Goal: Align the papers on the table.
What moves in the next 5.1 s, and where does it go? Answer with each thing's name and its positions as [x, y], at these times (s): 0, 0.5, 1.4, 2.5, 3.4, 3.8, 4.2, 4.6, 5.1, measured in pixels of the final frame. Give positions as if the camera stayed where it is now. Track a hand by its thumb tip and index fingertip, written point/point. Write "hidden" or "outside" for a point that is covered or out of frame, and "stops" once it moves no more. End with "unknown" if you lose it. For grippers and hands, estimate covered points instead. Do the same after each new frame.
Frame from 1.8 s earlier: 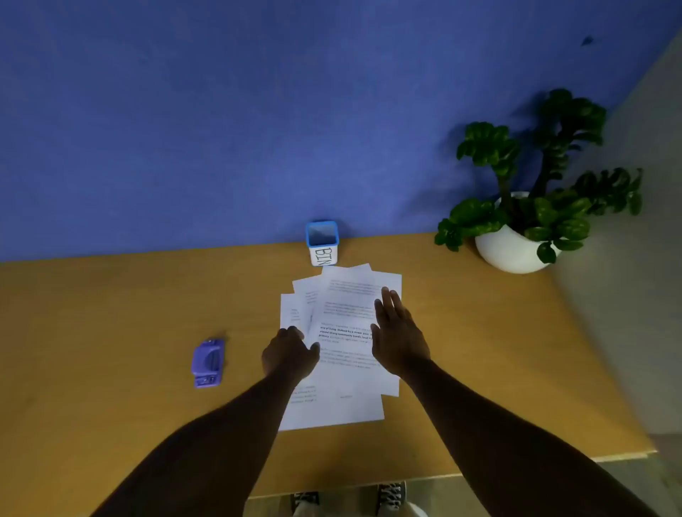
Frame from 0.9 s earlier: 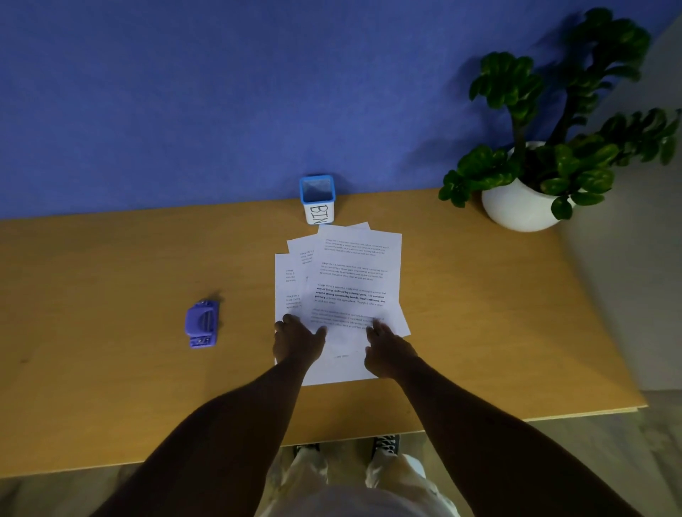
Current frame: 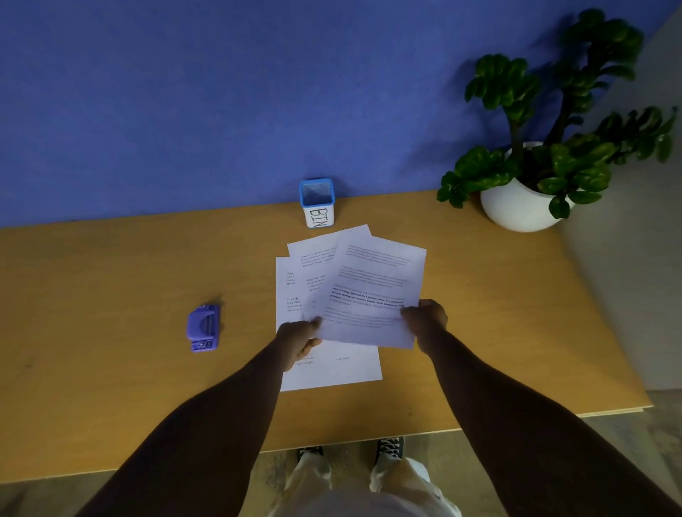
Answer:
printed white paper sheet: [369, 290] [395, 291] [384, 293] [379, 293] [352, 316] [349, 321] [349, 324] [343, 257] [354, 263]
printed white paper sheet: [318, 264] [329, 272] [326, 271] hidden hidden hidden hidden hidden hidden
printed white paper sheet: [327, 360] [327, 360] [327, 360] [307, 314] hidden hidden hidden hidden hidden
left hand: [321, 318]/[316, 328] [339, 315]/[297, 315] [314, 313]/[323, 317] [312, 321]/[266, 322] [304, 302]/[304, 307] [322, 314]/[325, 315] [323, 314]/[325, 312] [324, 271]/[319, 261] [332, 276]/[324, 259]
right hand: [406, 312]/[409, 306] [439, 317]/[436, 311] [432, 316]/[423, 310] [424, 316]/[419, 304] [403, 321]/[394, 311] [393, 322]/[392, 320] [380, 315]/[382, 307] [375, 267]/[381, 255] [384, 276]/[394, 255]

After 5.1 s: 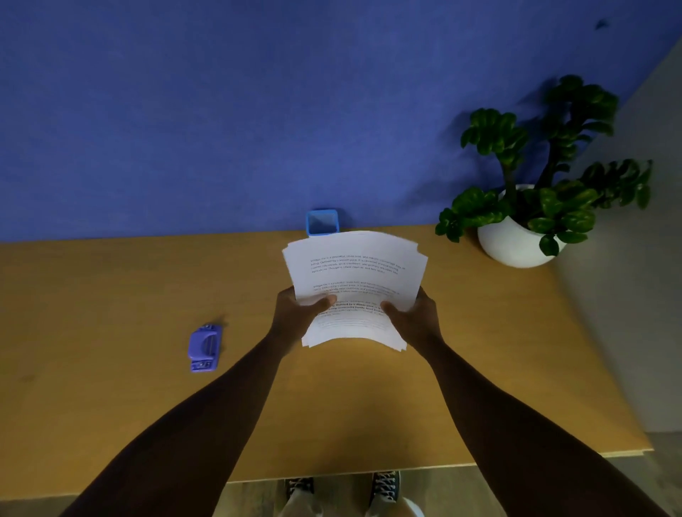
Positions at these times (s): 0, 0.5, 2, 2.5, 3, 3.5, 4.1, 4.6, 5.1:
printed white paper sheet: [355, 290] [361, 296] [372, 248] [353, 276] [371, 284] [372, 298] [366, 304] [381, 280] [368, 255]
left hand: [334, 301]/[327, 285] [335, 309]/[331, 294] [324, 289]/[323, 280] [296, 288]/[294, 276] [317, 306]/[316, 294] [320, 304]/[316, 296] [313, 299]/[308, 295] [307, 291]/[300, 284] [342, 281]/[339, 275]
right hand: [384, 304]/[394, 284] [393, 315]/[396, 299] [388, 300]/[392, 283] [414, 299]/[420, 286] [421, 320]/[425, 301] [425, 319]/[430, 306] [426, 315]/[427, 304] [431, 314]/[434, 302] [402, 321]/[408, 303]

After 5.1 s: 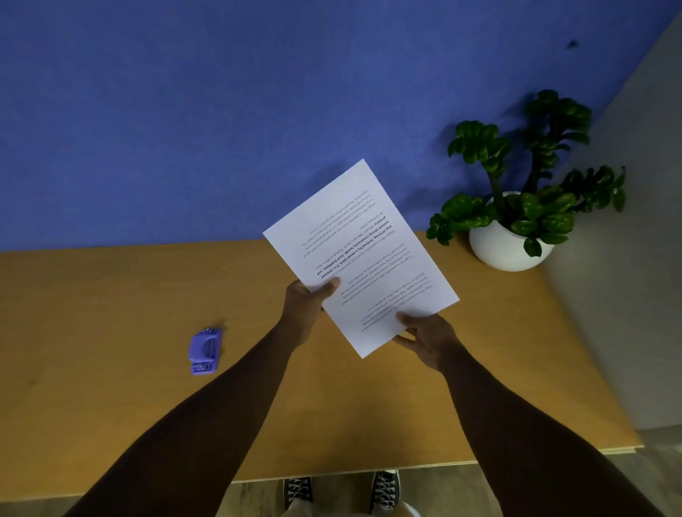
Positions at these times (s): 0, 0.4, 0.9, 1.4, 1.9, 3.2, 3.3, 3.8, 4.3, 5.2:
printed white paper sheet: [362, 258] [351, 264] [369, 282] [371, 292] [368, 295] [382, 247] [378, 255] [359, 276] [370, 295] [366, 305]
left hand: [338, 282]/[335, 277] [327, 282]/[326, 268] [336, 293]/[337, 278] [333, 294]/[334, 284] [329, 297]/[329, 293] [333, 283]/[327, 270] [328, 284]/[322, 268] [303, 285]/[299, 271] [315, 302]/[313, 293] [314, 307]/[309, 302]
right hand: [395, 321]/[401, 304] [407, 317]/[412, 305] [401, 316]/[404, 304] [405, 313]/[409, 300] [403, 314]/[405, 304] [393, 296]/[398, 280] [397, 298]/[404, 281] [411, 299]/[418, 287] [414, 321]/[421, 308] [421, 322]/[425, 314]

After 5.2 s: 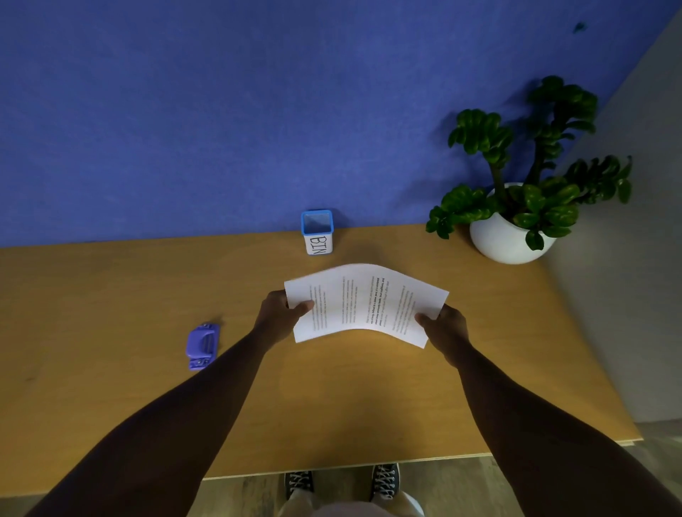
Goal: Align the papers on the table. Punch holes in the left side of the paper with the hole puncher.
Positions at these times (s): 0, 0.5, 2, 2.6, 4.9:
printed white paper sheet: [364, 301] [366, 292] [363, 245] [362, 280] [366, 337]
left hand: [311, 303]/[307, 298] [301, 273]/[302, 272] [339, 260]/[340, 255] [333, 275]/[336, 269] [189, 339]/[193, 355]
right hand: [420, 317]/[424, 308] [424, 300]/[425, 291] [410, 300]/[417, 287] [406, 305]/[408, 299] [399, 340]/[398, 332]

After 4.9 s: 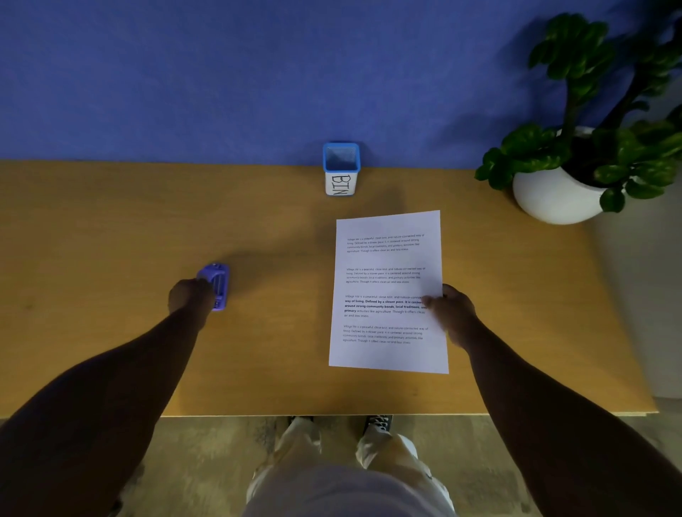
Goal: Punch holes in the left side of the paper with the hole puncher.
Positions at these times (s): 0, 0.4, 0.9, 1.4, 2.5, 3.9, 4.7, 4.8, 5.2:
printed white paper sheet: [388, 291] [382, 285] [372, 281] [372, 277] [369, 276] [366, 287] stops
purple hole puncher: [214, 286] [242, 280] [300, 275] [307, 273] [311, 271] [317, 278] stops
left hand: [197, 278]/[202, 294] [229, 269]/[230, 291] [286, 269]/[289, 279] [293, 263]/[295, 281] [300, 262]/[303, 270] [305, 270]/[304, 288] [303, 270]/[303, 281] [306, 267]/[305, 281] [318, 275]/[314, 274]
right hand: [424, 298]/[423, 289] [417, 292]/[416, 284] [407, 287]/[406, 278] [408, 285]/[409, 276] [404, 282]/[403, 274] [399, 291]/[399, 281] [418, 284]/[414, 275] [417, 283]/[416, 275] [380, 282]/[397, 269]

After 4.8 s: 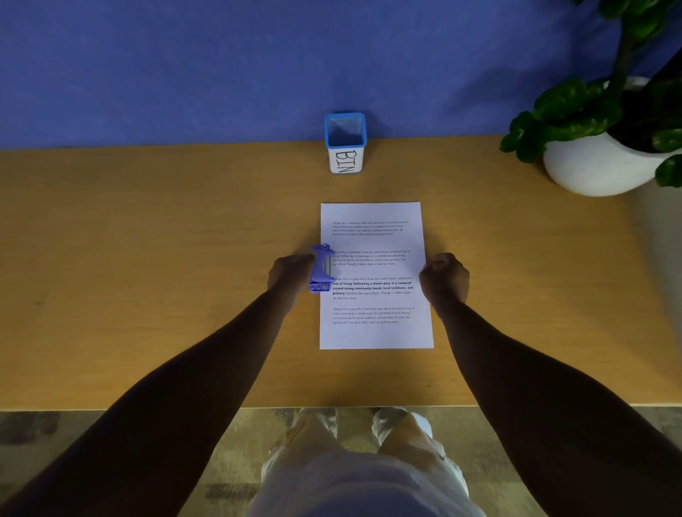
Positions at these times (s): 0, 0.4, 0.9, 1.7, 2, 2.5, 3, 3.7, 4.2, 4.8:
left hand: [311, 255]/[310, 271] [324, 263]/[319, 262] [323, 257]/[316, 261] [326, 260]/[310, 259] [324, 262]/[297, 255] [323, 262]/[300, 256] [326, 254]/[305, 258] [291, 287]/[291, 293] [312, 306]/[313, 309] [337, 310]/[335, 312]
right hand: [431, 269]/[431, 260] [391, 269]/[410, 253] [390, 268]/[408, 254] [378, 273]/[399, 248] [378, 273]/[399, 248] [378, 272]/[397, 252] [379, 275]/[397, 252] [403, 285]/[421, 263] [415, 298]/[430, 281] [429, 308]/[442, 295]

